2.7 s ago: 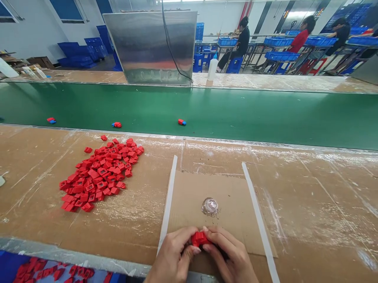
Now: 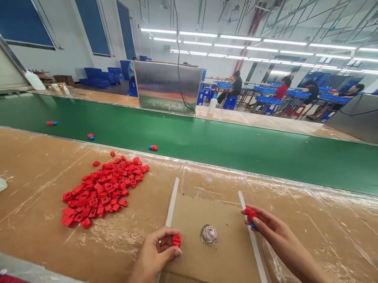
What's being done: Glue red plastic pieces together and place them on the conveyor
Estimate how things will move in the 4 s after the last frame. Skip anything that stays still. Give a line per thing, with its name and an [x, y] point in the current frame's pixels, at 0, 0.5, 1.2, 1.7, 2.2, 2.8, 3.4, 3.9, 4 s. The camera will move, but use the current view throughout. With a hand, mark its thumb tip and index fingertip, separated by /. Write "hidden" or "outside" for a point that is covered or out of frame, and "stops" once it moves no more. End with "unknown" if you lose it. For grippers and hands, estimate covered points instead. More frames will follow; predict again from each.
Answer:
red plastic cap piece: [177, 241] [193, 251] [195, 260] [195, 259] [196, 260] [198, 261] [197, 262] [197, 265] [198, 269]
red plastic piece with blue tip: [251, 216] [232, 236] [210, 236] [207, 239] [204, 240] [209, 247] [199, 262] [198, 265] [198, 268]
left hand: [182, 246]/[180, 234] [197, 258]/[198, 243] [199, 268]/[199, 253] [199, 267]/[200, 252] [199, 270]/[201, 254] [201, 271]/[202, 254] [201, 269]/[204, 252] [201, 271]/[204, 256] [200, 272]/[204, 259]
right hand: [254, 214]/[246, 205] [241, 238]/[233, 224] [225, 238]/[219, 231] [224, 240]/[216, 234] [223, 240]/[216, 232] [231, 251]/[225, 235] [211, 271]/[205, 252] [209, 274]/[202, 259] [210, 276]/[202, 260]

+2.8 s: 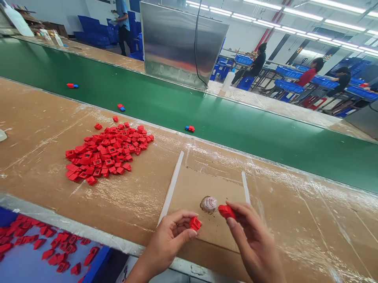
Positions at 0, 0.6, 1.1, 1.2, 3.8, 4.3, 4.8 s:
red plastic piece with blue tip: [226, 211] [204, 225] [203, 229] [202, 232] hidden hidden hidden
red plastic piece with blue tip: [190, 128] [190, 128] [190, 128] [190, 128] [190, 128] [221, 137] [256, 148]
right hand: [229, 219]/[225, 205] [207, 232]/[203, 217] [205, 235]/[200, 223] [205, 236]/[200, 223] [275, 161]/[275, 161] [234, 141]/[238, 144] [245, 153]/[245, 150]

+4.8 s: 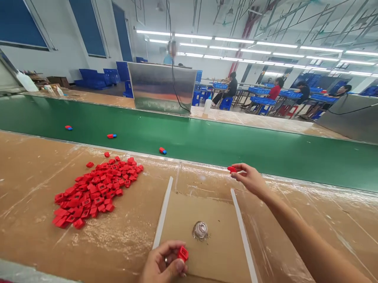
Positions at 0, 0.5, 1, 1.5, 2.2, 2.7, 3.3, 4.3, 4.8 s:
red plastic cap piece: [184, 253] [189, 259] [189, 263] [189, 265] [191, 266] [194, 270] [194, 273] [198, 276] hidden
red plastic piece with blue tip: [232, 169] [211, 230] [207, 232] [204, 234] [207, 233] [201, 269] [200, 273] outside hidden
left hand: [183, 259]/[186, 247] [195, 273]/[192, 251] [194, 275]/[193, 255] [194, 276]/[194, 258] [195, 278]/[195, 259] outside/[201, 265] outside/[203, 270] outside/[208, 264] [106, 205]/[103, 207]
right hand: [231, 172]/[231, 169] [216, 228]/[210, 219] [214, 233]/[210, 227] [211, 234]/[210, 234] [219, 232]/[214, 218] [209, 274]/[204, 258] [206, 280]/[201, 264] outside/[204, 273] unknown

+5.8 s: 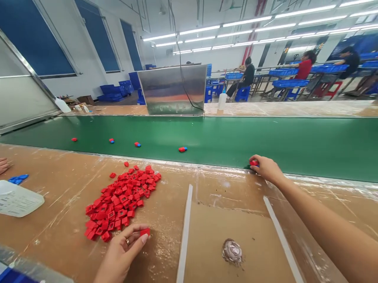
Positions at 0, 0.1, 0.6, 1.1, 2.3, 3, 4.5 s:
red plastic cap piece: [145, 232] [153, 230] [190, 252] [190, 253] [215, 275] [213, 281] outside
red plastic piece with blue tip: [254, 163] [265, 165] hidden hidden [245, 263] [244, 270] outside
left hand: [151, 233]/[150, 228] [156, 232]/[156, 226] [187, 248]/[181, 251] [195, 256]/[193, 250] [213, 280]/[216, 259] outside/[213, 269] outside
right hand: [253, 165]/[251, 162] [259, 165]/[257, 161] [353, 274]/[332, 250] outside/[319, 263] [249, 252]/[240, 244] [251, 256]/[241, 251] outside

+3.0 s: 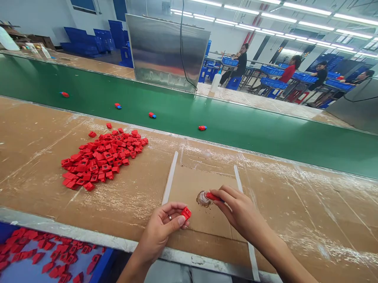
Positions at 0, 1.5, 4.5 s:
red plastic cap piece: [186, 213] [199, 222] hidden
red plastic piece with blue tip: [213, 197] [207, 219] hidden
left hand: [187, 216]/[187, 207] [203, 227]/[207, 219] [162, 135]/[161, 135]
right hand: [216, 197]/[209, 195] [209, 226]/[201, 223] [263, 151]/[262, 148]

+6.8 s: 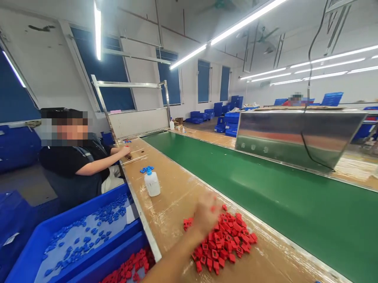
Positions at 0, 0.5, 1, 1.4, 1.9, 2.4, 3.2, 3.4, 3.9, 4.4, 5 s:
white glue bottle with blue nozzle: [152, 183] [173, 207] [212, 250] hidden hidden hidden hidden hidden hidden hidden hidden

